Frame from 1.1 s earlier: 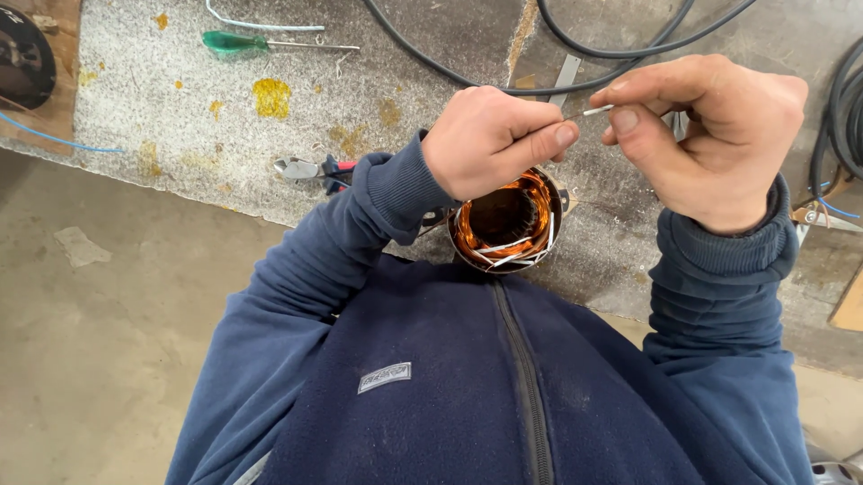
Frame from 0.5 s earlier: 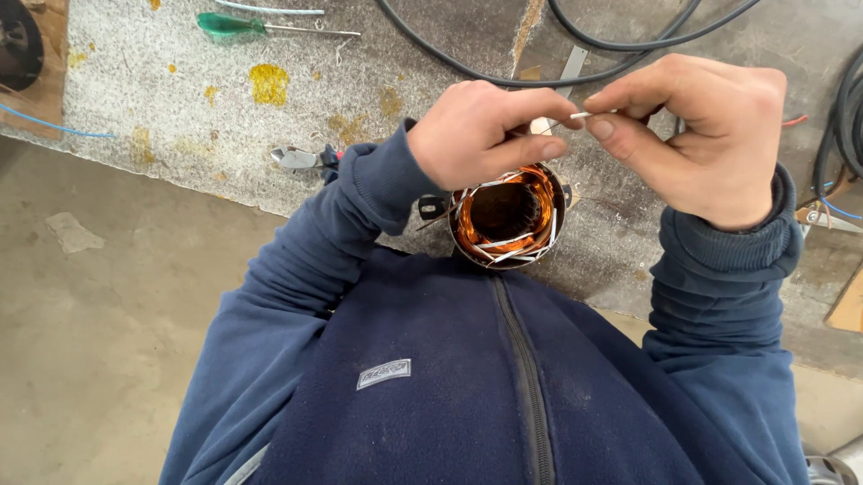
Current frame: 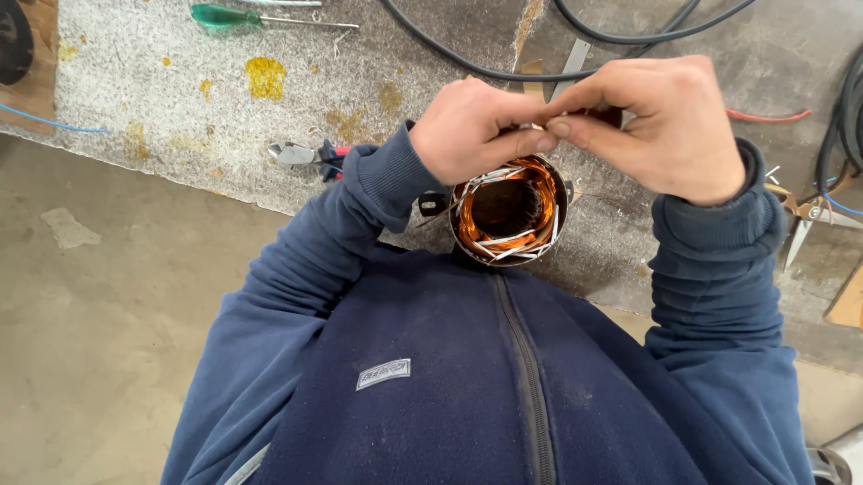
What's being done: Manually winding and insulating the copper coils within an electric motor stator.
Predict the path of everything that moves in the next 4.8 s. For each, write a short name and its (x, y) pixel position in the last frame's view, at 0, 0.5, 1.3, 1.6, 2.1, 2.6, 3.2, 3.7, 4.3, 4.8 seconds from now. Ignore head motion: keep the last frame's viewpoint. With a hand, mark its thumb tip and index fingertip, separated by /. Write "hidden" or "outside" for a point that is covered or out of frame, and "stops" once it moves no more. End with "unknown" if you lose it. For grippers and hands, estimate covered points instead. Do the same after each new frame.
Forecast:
thin copper lead wire: hidden hidden hidden (543, 168) (548, 175) (561, 187) (571, 179) (603, 181) (604, 147) (686, 265)
left hand: (551, 144)/(558, 124) (545, 152)/(545, 143) (518, 170)/(504, 156) (530, 169)/(537, 153) (533, 172)/(537, 157) (529, 167)/(537, 152) (536, 164)/(546, 143) (499, 140)/(511, 121) (546, 148)/(553, 135) (571, 163)/(576, 146)
right hand: (562, 120)/(565, 108) (557, 129)/(566, 116) (516, 182)/(513, 167) (555, 181)/(559, 170) (555, 191)/(563, 181) (574, 197)/(583, 187) (574, 191)/(582, 180) (634, 215)/(643, 208) (624, 151)/(636, 148) (782, 225)/(777, 221)

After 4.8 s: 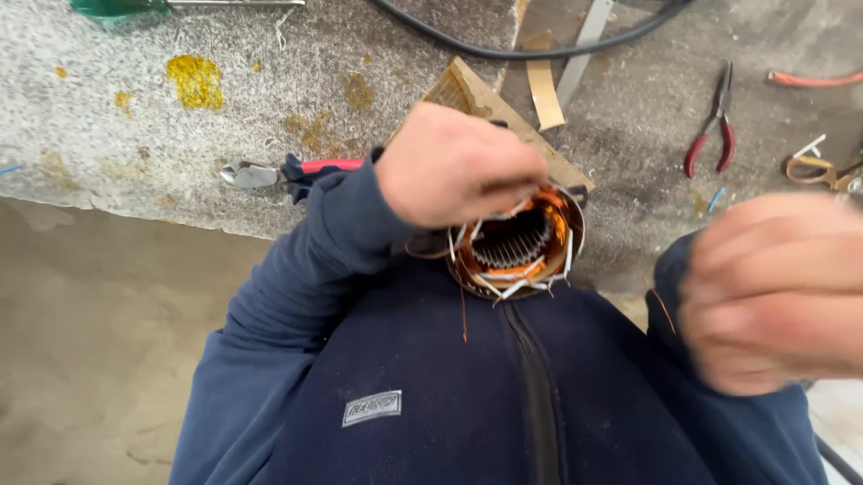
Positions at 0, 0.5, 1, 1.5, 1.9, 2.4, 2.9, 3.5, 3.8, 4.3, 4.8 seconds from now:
thin copper lead wire: (662, 307) (569, 184) (591, 185) (546, 208) (510, 227) (457, 251) (461, 252) (463, 251) hidden hidden hidden
thin copper lead wire: (464, 314) (488, 318) (511, 321) (533, 325) (498, 312) (451, 270) (457, 267) (459, 268) hidden hidden hidden
left hand: (529, 194)/(534, 176) (300, 258)/(328, 221) (403, 282)/(417, 271) (488, 324)/(516, 315) (477, 301)/(485, 282) (436, 255)/(455, 232) (434, 249)/(452, 229) (448, 252)/(458, 233) (463, 247)/(441, 200) (490, 258)/(482, 233) (448, 244)/(446, 233)
right hand: (773, 271)/(768, 261) (574, 196)/(584, 173) (604, 192)/(610, 190) unknown

